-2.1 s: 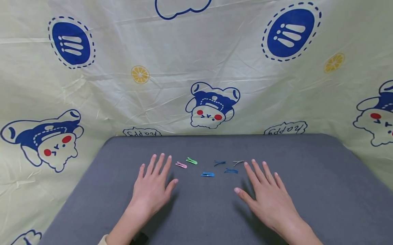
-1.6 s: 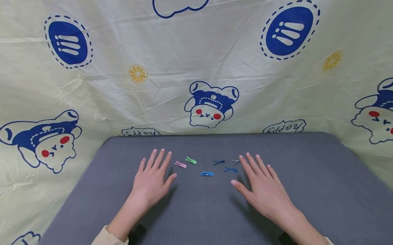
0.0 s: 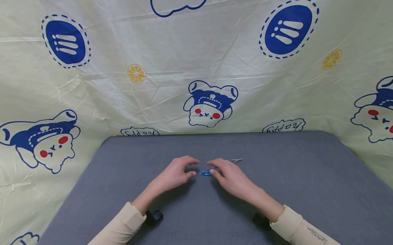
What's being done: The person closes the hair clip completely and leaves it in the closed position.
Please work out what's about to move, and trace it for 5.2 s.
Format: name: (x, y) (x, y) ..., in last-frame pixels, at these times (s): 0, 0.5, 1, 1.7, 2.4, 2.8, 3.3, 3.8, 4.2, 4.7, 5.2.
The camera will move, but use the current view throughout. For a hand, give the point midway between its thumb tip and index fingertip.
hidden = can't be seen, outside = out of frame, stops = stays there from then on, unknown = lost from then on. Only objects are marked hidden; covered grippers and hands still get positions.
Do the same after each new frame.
bright blue snap hair clip: (206, 173) (206, 173) (206, 174) (205, 175) (207, 173) (208, 170) (209, 167) (213, 172) (214, 175) (213, 180) (211, 181)
left hand: (204, 167) (205, 170) (204, 173) (204, 173) (205, 173) (206, 168) (205, 168) (208, 173) (214, 175) (218, 181) (216, 183)
right hand: (215, 167) (216, 169) (215, 172) (215, 174) (216, 172) (217, 170) (218, 168) (221, 173) (223, 176) (222, 180) (219, 181)

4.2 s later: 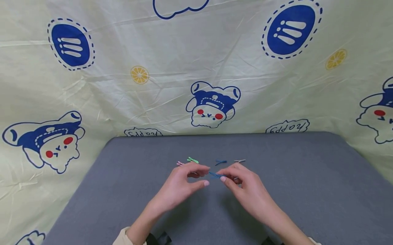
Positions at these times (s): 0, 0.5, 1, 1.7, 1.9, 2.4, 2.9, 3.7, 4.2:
bright blue snap hair clip: (216, 176) (215, 181) (213, 182) (215, 181) (215, 179) (212, 180) (209, 183) (199, 191) (197, 191)
left hand: (216, 176) (220, 182) (218, 184) (219, 182) (220, 180) (217, 182) (212, 183) (200, 191) (198, 191)
right hand: (225, 177) (224, 181) (221, 182) (222, 180) (223, 178) (221, 179) (218, 185) (208, 192) (207, 191)

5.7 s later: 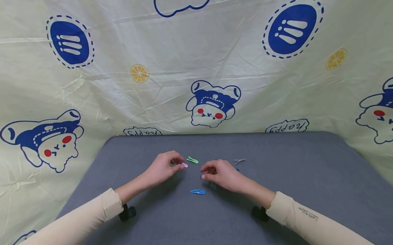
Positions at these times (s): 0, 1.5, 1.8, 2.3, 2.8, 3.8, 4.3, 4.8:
light green snap hair clip: (193, 160) (192, 160) (191, 160) (191, 161) (191, 161) (195, 155) (197, 151) (203, 151)
left hand: (191, 164) (192, 157) (192, 157) (192, 157) (192, 156) (192, 148) (195, 148) (199, 147)
right hand: (208, 174) (201, 159) (201, 160) (201, 161) (201, 161) (203, 155) (206, 151) (212, 151)

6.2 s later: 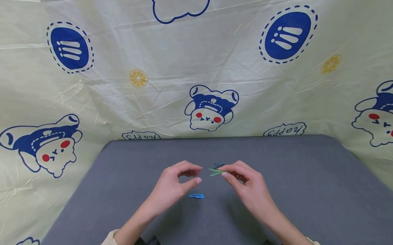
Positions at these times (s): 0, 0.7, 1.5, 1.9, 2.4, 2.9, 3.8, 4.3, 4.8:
light green snap hair clip: (217, 172) (217, 181) (213, 186) (213, 188) (212, 187) (212, 185) (213, 185) (213, 187) (215, 190)
left hand: (210, 175) (213, 177) (217, 188) (216, 189) (216, 188) (217, 186) (216, 186) (215, 187) (216, 191)
right hand: (227, 171) (228, 180) (222, 185) (221, 187) (221, 187) (223, 185) (222, 186) (221, 189) (225, 191)

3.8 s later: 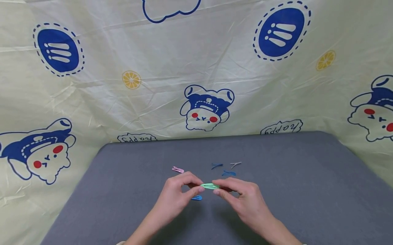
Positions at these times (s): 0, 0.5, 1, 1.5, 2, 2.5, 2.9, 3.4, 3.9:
light green snap hair clip: (209, 186) (210, 188) (212, 191) (212, 192) (213, 193) (213, 195) stops
left hand: (212, 188) (212, 188) (213, 192) (213, 193) (214, 193) (214, 197) (215, 198) (213, 194) (212, 174)
right hand: (219, 187) (218, 190) (222, 192) (221, 192) (223, 193) (223, 195) (224, 197) (225, 196) (232, 175)

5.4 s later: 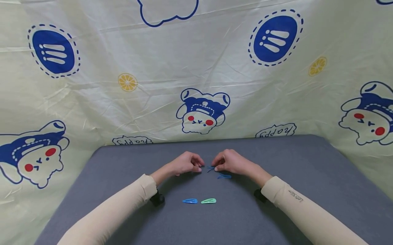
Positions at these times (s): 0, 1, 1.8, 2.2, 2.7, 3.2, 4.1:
darker blue snap hair clip: (212, 168) (210, 165) (212, 164) (212, 168) (213, 176) (215, 188) (214, 193)
left hand: (209, 167) (205, 165) (204, 169) (203, 171) (203, 178) (207, 189) (215, 195)
right hand: (220, 167) (219, 164) (222, 165) (222, 168) (223, 175) (224, 186) (225, 191)

